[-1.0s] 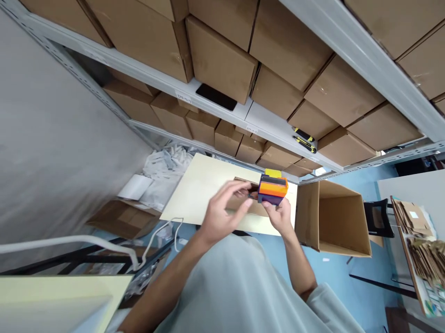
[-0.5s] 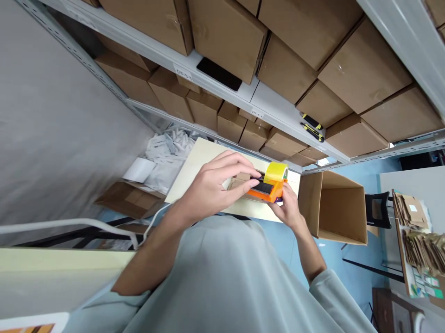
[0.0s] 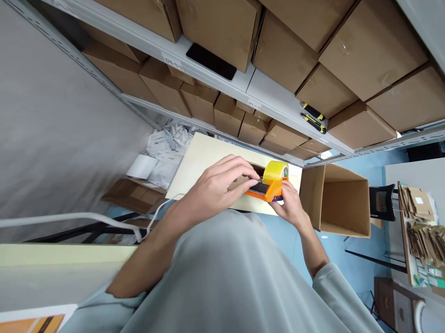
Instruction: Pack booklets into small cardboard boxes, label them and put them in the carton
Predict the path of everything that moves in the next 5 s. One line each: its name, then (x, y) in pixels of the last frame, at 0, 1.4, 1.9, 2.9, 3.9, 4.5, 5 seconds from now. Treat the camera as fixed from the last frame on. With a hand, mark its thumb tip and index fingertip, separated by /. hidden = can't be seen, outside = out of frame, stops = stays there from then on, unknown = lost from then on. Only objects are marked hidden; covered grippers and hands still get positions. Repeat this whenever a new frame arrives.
orange and blue tape dispenser: (269, 183) (268, 168) (262, 177) (257, 177) (281, 182) (306, 188) (298, 189)
left hand: (255, 180)/(258, 182) (229, 166)/(228, 173) (227, 167)/(225, 173) unknown
right hand: (265, 198)/(268, 196) (271, 172)/(278, 179) (263, 181)/(270, 186) (256, 181)/(265, 187) (280, 187)/(287, 194) (307, 192)/(309, 199) (295, 195)/(298, 196)

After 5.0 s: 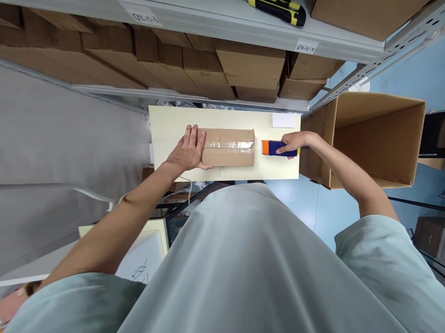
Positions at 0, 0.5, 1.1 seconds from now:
orange and blue tape dispenser: (279, 148) (267, 129) (244, 92)
left hand: (219, 164)/(202, 132) (218, 168)/(202, 132) (251, 165)/(242, 112)

